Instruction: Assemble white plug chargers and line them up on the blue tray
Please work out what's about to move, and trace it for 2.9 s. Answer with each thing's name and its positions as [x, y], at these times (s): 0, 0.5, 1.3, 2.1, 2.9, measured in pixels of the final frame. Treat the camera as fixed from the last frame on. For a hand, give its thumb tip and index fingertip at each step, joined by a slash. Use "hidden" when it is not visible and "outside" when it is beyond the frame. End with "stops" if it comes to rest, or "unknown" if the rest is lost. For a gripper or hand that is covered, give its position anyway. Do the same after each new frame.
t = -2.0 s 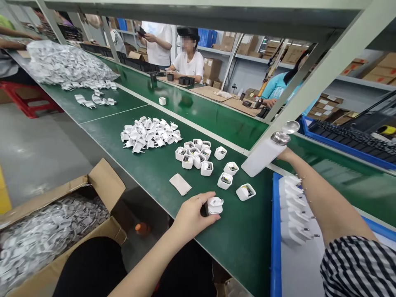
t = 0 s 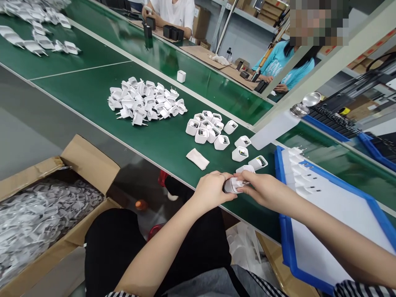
white plug charger: [233, 185] [233, 185] [232, 186] [235, 185] [303, 203]
right hand: [240, 186]/[237, 185] [241, 185]/[238, 184] [246, 188]/[246, 189] [244, 187]/[241, 181] [305, 201]/[307, 201]

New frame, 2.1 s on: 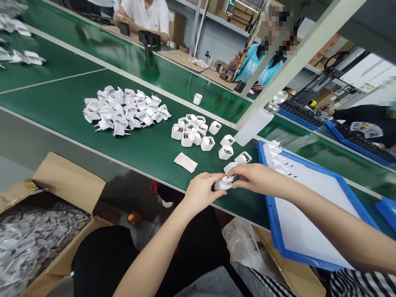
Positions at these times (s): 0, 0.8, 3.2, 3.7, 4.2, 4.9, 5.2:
white plug charger: [224, 183] [298, 193] [294, 187] stops
white charger shell: [197, 99] [197, 99] hidden [241, 202] [222, 190] stops
white pronged plug cap: hidden hidden hidden hidden hidden [179, 153] [190, 166]
left hand: [224, 190]/[225, 176] [225, 188]/[224, 176] [217, 179]/[219, 178] [201, 172]/[204, 166] [146, 124]/[145, 119] [187, 154]/[188, 142] [194, 169]/[197, 158]
right hand: [231, 184]/[228, 179] [286, 188]/[287, 187] unknown

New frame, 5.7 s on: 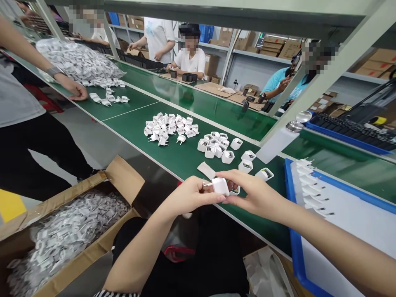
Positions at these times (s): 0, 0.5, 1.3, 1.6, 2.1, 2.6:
white pronged plug cap: [220, 186] [227, 191] [209, 200] [191, 189] [185, 184] [186, 193]
small white wiping cloth: [206, 170] [206, 170] [206, 170] [203, 168] [187, 180] [192, 189]
left hand: [224, 196]/[206, 202] [225, 196]/[227, 191] [210, 202]/[207, 198] [192, 189]/[194, 183] [183, 184]/[186, 185] [183, 195]/[191, 185]
right hand: [224, 196]/[215, 178] [228, 192]/[227, 184] [225, 187]/[218, 183] [208, 172]/[203, 167] [198, 183]/[185, 187] [202, 191]/[189, 196]

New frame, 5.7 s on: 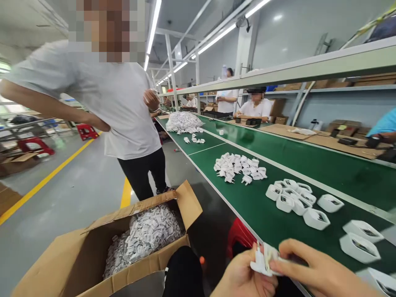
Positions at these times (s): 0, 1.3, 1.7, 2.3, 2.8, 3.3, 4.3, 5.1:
white pronged plug cap: [262, 261] [347, 257] [369, 274] [368, 271] [384, 274] [358, 269] [336, 270] [339, 271]
left hand: [261, 243]/[271, 255] [314, 270]/[314, 250] [339, 288]/[333, 255] [341, 290]/[335, 260] [340, 290]/[334, 260] [342, 290]/[335, 259] outside/[334, 256] [302, 287]/[297, 258]

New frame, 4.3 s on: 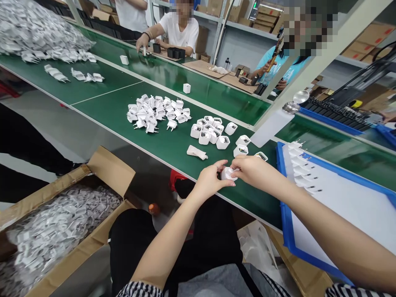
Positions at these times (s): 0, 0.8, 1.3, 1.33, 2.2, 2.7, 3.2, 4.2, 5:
white charger shell: [227, 175] [226, 176] [226, 179] [225, 178] [225, 178] [225, 176] [227, 172] [226, 174] [291, 201]
white pronged plug cap: [230, 172] [231, 171] [230, 173] [230, 172] [228, 171] [230, 171] [231, 169] [230, 170] [309, 204]
left hand: [235, 182]/[229, 163] [212, 194]/[210, 176] [130, 289]/outside [131, 295]/outside [156, 290]/[156, 291] [210, 200]/[208, 188] [233, 176]/[229, 168] [227, 181]/[226, 169] [275, 204]/[277, 189]
right hand: [234, 171]/[234, 173] [230, 174]/[226, 165] [228, 179]/[226, 174] [228, 179]/[225, 173] [230, 174]/[224, 173] [229, 176]/[223, 168] [233, 173]/[228, 170] [230, 170]/[228, 172] [303, 204]/[299, 198]

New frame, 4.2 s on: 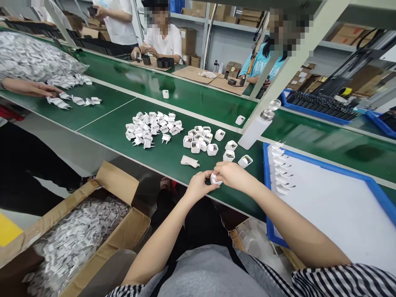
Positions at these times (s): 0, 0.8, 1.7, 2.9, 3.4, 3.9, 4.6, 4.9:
white charger shell: [215, 180] [268, 198] [282, 200] stops
white pronged plug cap: [218, 177] [280, 200] [288, 199] stops
white charger shell: [240, 120] hidden [271, 128] [222, 181] stops
white pronged plug cap: hidden hidden hidden [148, 142] [146, 142] [194, 155] [230, 171] [255, 163]
left hand: [217, 186]/[215, 175] [254, 203]/[257, 190] [242, 193]/[247, 190] [178, 156]/[178, 150] [151, 147]/[147, 143] [191, 163]/[182, 149] [217, 183]/[209, 163] [221, 187]/[218, 170]
right hand: [218, 177]/[216, 179] [276, 201]/[273, 196] [270, 130]/[272, 122] [223, 186]/[220, 173] [246, 188]/[246, 176] [221, 182]/[222, 165] [230, 177]/[230, 170] [254, 169]/[255, 164]

